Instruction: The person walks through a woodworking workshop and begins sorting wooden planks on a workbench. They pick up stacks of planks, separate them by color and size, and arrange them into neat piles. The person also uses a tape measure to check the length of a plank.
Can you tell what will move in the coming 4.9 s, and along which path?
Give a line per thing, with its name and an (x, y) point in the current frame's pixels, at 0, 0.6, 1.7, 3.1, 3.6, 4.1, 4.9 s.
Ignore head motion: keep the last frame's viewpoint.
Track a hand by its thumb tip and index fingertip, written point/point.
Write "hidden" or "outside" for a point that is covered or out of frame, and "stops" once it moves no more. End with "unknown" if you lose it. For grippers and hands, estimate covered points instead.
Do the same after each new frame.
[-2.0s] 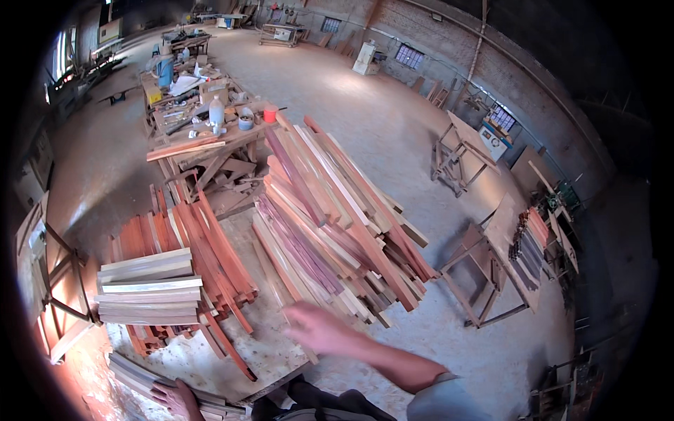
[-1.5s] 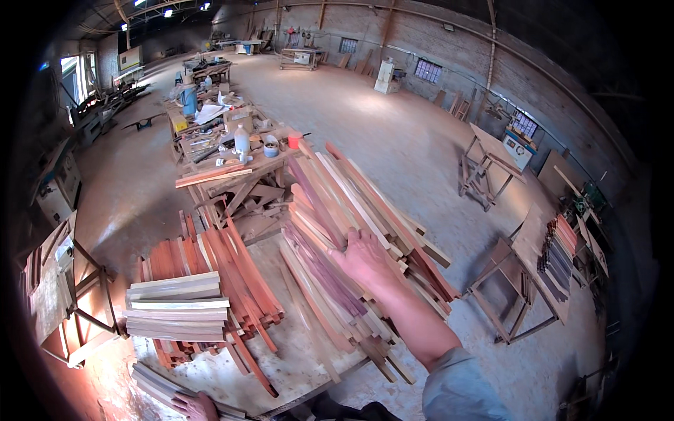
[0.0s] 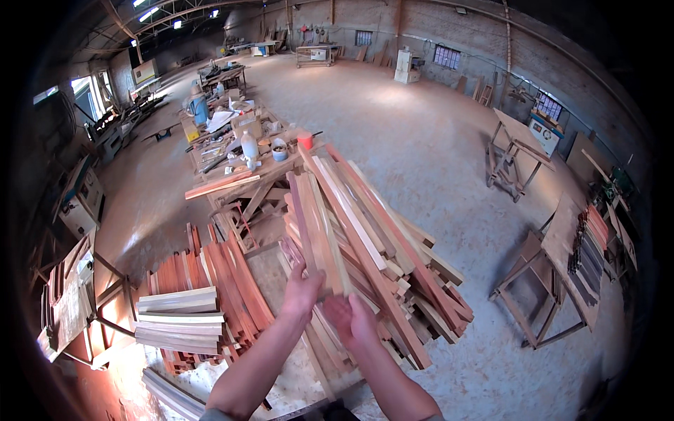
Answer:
bunch of purple and tan planks: (319, 234) (318, 261) (182, 402) (195, 410) (196, 410) (181, 408) (190, 409)
left hand: (322, 273)/(309, 262) (323, 311)/(325, 301) outside outside/(197, 416) outside/(194, 415) (185, 416)/(192, 414) outside
right hand: (352, 295)/(340, 293) (340, 295)/(340, 286) outside/(220, 410) outside outside outside (208, 354)/(210, 345)

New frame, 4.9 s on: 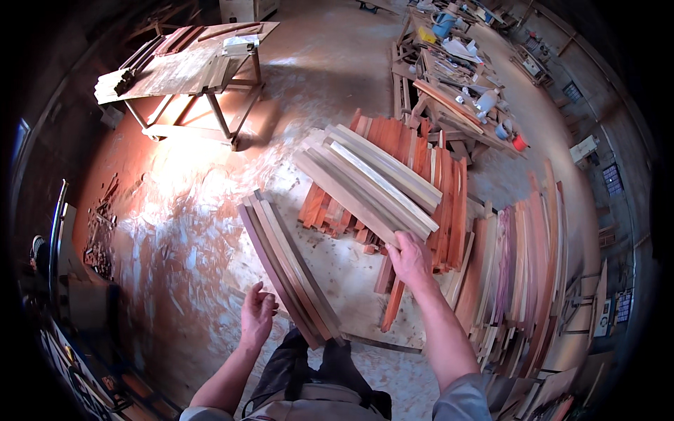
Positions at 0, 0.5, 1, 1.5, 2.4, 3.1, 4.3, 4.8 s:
left hand: (273, 297)/(265, 284) (293, 309)/(277, 293) (287, 306)/(282, 297) (288, 306)/(284, 298) (214, 381)/(212, 376) (76, 343)/(70, 347) (147, 376)/(129, 367) outside
right hand: (388, 245)/(397, 238) (354, 287)/(363, 272) (305, 316)/(317, 300) (315, 315)/(322, 297) (302, 342)/(293, 339) (165, 328)/(170, 326) (145, 366)/(153, 370) outside

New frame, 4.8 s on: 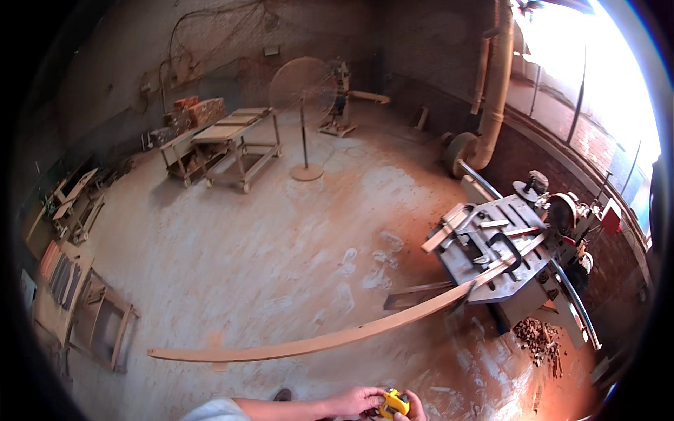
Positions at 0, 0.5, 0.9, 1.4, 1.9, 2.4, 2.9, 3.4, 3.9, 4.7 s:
yellow tape measure: (395, 404) (174, 357) (129, 343) (125, 302) (125, 279) (126, 260) (199, 253) hidden hidden (252, 148)
large pedestal fan: (302, 89) (302, 89) (302, 89) (302, 89) (302, 89) (302, 89) (302, 89) (302, 89) (302, 89) (315, 98)
left hand: (383, 399)/(390, 400) (240, 389)/(252, 378) (166, 358)/(174, 358) (115, 304)/(117, 303) (105, 222)/(109, 229) (139, 219)/(142, 218) (147, 254)/(147, 254) (200, 197)/(199, 201) (245, 129)/(246, 130) (304, 123)/(306, 124)
right hand: (392, 414)/(401, 392) (241, 401)/(248, 378) (155, 375)/(168, 348) (120, 347)/(130, 336) (125, 320)/(126, 327) (159, 290)/(159, 295) (223, 280)/(217, 283) (242, 228)/(235, 229) (266, 206)/(262, 207) (255, 166)/(255, 168)

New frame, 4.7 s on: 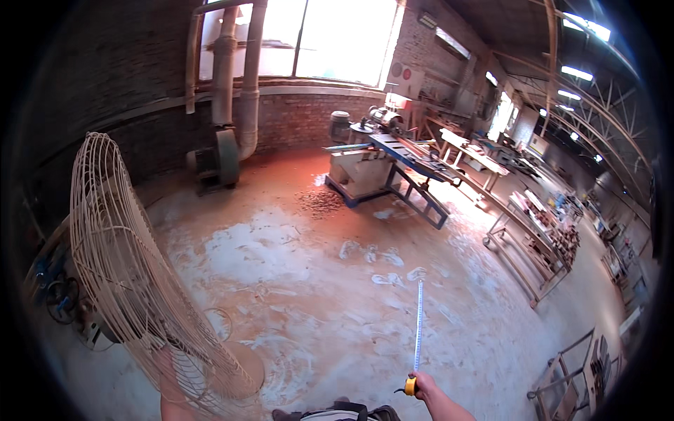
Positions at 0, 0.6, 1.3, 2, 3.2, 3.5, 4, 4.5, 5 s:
yellow tape measure: (412, 386) outside outside outside outside (410, 418) (409, 418) (418, 420) (431, 402)
large pedestal fan: (142, 279) (168, 279) (169, 276) (172, 275) (170, 266) (168, 270) (142, 281) (119, 306) (107, 298)
left hand: (165, 349)/(165, 347) (172, 339)/(173, 337) (172, 335)/(173, 334) (172, 334)/(172, 333) (171, 330)/(171, 331) (170, 332)/(170, 332) (165, 337)/(166, 339) (153, 342)/(156, 342) outside
right hand: (411, 374)/(409, 376) (415, 415)/(412, 417) (415, 418)/(411, 420) (417, 416)/(413, 418) (413, 410)/(411, 412) (415, 406)/(411, 408) (412, 406)/(410, 408) (419, 406)/(417, 408) (428, 393)/(427, 396)

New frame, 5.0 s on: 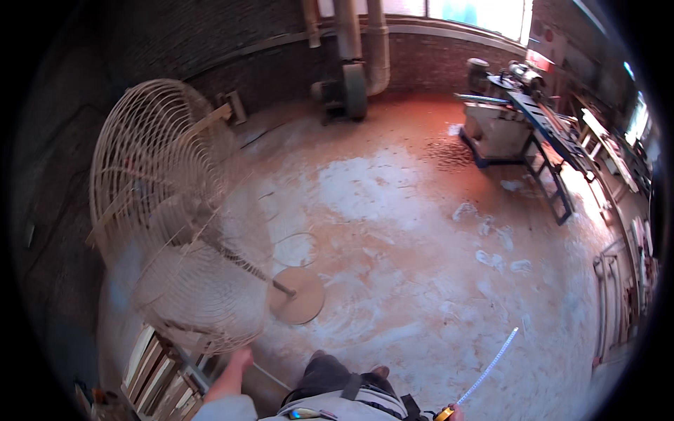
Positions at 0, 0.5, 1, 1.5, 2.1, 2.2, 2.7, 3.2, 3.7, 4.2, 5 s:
yellow tape measure: (445, 414) (449, 408) (467, 416) (532, 393) (603, 362) (612, 354) hidden hidden hidden (643, 276) (645, 269)
left hand: (246, 354)/(246, 355) (320, 344)/(318, 340) (410, 291)/(406, 285) (486, 297)/(482, 297) (625, 307)/(621, 308) (631, 310)/(628, 312) (638, 301)/(634, 305) (642, 270)/(642, 273) (642, 272)/(640, 273) (634, 251)/(631, 252) (629, 241)/(627, 242)
right hand: (450, 402)/(447, 404) (456, 399)/(452, 400) (477, 410)/(472, 410) (540, 390)/(536, 389) (608, 357)/(603, 360) (616, 349)/(611, 351) (633, 316)/(630, 318) unknown

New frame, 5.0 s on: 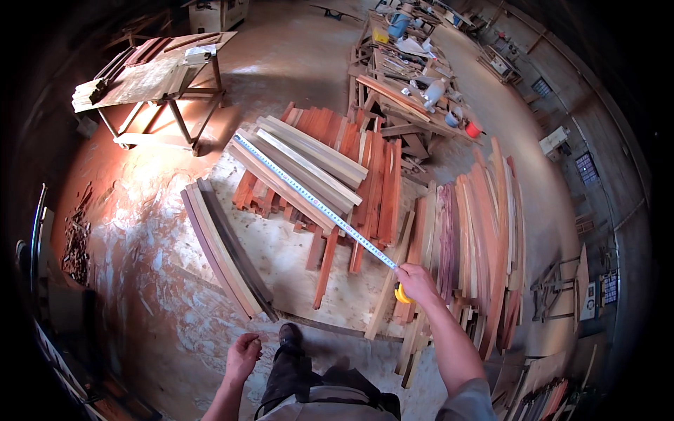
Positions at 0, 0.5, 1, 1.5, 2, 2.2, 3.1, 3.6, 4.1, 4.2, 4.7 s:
pale wooden plank: (282, 186) (282, 186) (282, 186) (279, 178) (277, 194) (210, 226) (221, 237) (226, 233) (223, 233) (219, 232) (219, 243)
yellow tape measure: (403, 293) (399, 291) (368, 345) (373, 361) (362, 350) (358, 342) (356, 308) (354, 313) (353, 313) (351, 310) (386, 317)
left hand: (257, 342)/(258, 338) (249, 337)/(249, 332) (287, 286)/(280, 279) (321, 203)/(291, 203) (293, 230)/(296, 222) (237, 276)/(235, 261) (243, 284)/(240, 277) (252, 279)/(238, 261) (252, 276)/(245, 271) (252, 277)/(244, 271) (247, 273)/(236, 257)
right hand: (398, 268)/(403, 276) (394, 266)/(397, 273) (369, 321)/(365, 328) (370, 338)/(363, 341) (364, 325)/(359, 330) (362, 317)/(359, 322) (348, 312)/(359, 295) (347, 322)/(355, 302) (347, 320)/(351, 303) (345, 318)/(348, 302) (409, 307)/(433, 285)

